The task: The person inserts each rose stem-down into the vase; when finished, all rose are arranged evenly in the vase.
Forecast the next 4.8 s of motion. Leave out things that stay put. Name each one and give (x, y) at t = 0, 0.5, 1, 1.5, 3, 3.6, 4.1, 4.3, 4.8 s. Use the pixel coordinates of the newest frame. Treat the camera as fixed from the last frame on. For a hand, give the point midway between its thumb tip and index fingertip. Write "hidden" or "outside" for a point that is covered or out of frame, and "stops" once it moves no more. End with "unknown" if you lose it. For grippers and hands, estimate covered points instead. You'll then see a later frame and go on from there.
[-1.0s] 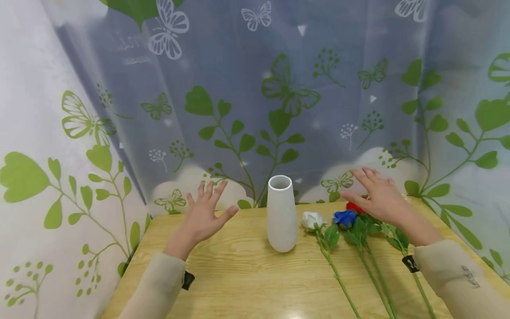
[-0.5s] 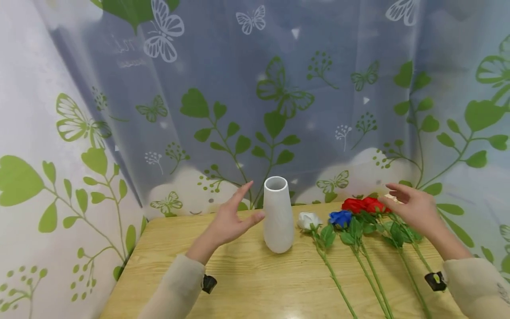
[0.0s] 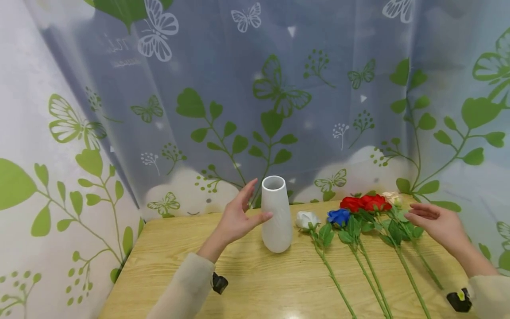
peach rose: (390, 198) (390, 198) (390, 198) (390, 197) (388, 169) (364, 123) (334, 93) (325, 83) (316, 63)
right hand: (398, 208) (408, 224) (410, 232) (404, 229) (387, 211) (356, 177) (327, 155) (318, 149) (300, 136)

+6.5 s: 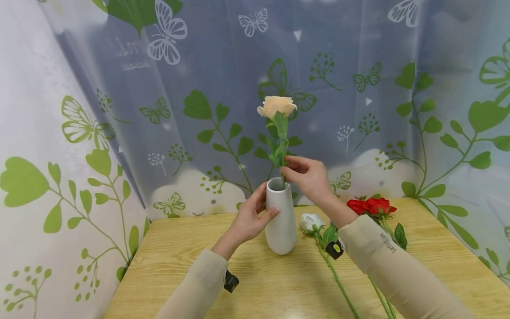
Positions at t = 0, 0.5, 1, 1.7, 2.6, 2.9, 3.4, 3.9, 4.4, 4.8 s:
peach rose: (277, 107) (279, 116) (275, 138) (275, 169) stops
right hand: (281, 163) (281, 167) (285, 168) (348, 176) (391, 221) unknown

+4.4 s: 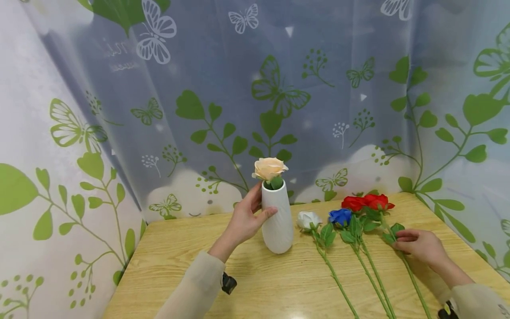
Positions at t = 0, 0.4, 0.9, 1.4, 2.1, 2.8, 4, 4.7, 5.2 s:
red rose: (378, 202) (383, 200) (379, 196) (371, 176) (355, 139) (358, 107) (404, 82) (354, 94) (322, 108)
right hand: (387, 235) (390, 235) (388, 230) (378, 217) (358, 189) (337, 162) (332, 131) (302, 150) (288, 163)

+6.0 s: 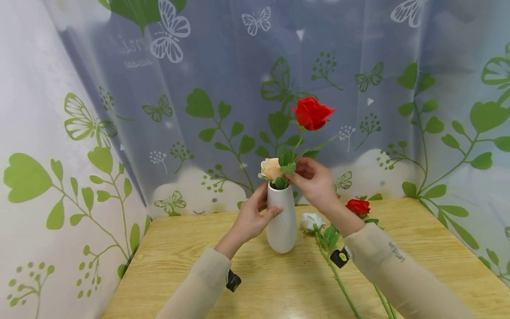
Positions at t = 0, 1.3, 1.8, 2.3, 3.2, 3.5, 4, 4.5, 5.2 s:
red rose: (312, 113) (304, 124) (298, 136) (298, 140) stops
right hand: (289, 168) (289, 168) (286, 177) (290, 166) (288, 169) (300, 172) (343, 188) (362, 215) (366, 241)

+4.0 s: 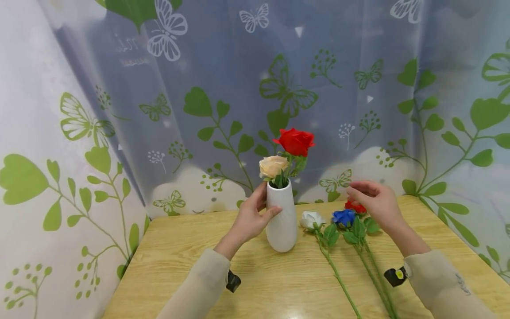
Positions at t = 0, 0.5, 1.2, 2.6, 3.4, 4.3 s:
red rose: (355, 207) (355, 207) (355, 207) (362, 202) (363, 201) (380, 162)
right hand: (343, 186) (362, 213) (366, 239) (367, 238) (367, 238) (372, 208)

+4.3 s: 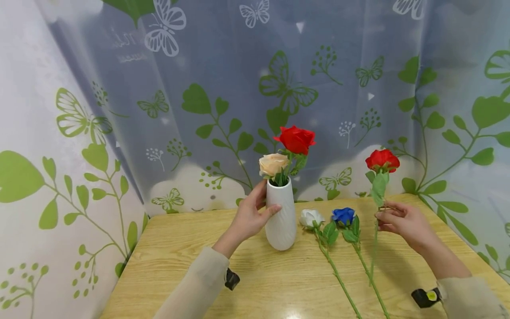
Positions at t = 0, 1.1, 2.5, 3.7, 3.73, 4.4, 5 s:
red rose: (382, 160) (401, 86) (379, 87) (316, 109) (317, 109) (320, 99) (302, 115)
right hand: (372, 206) (347, 152) (309, 152) (285, 168) (285, 168) (294, 158) (284, 174)

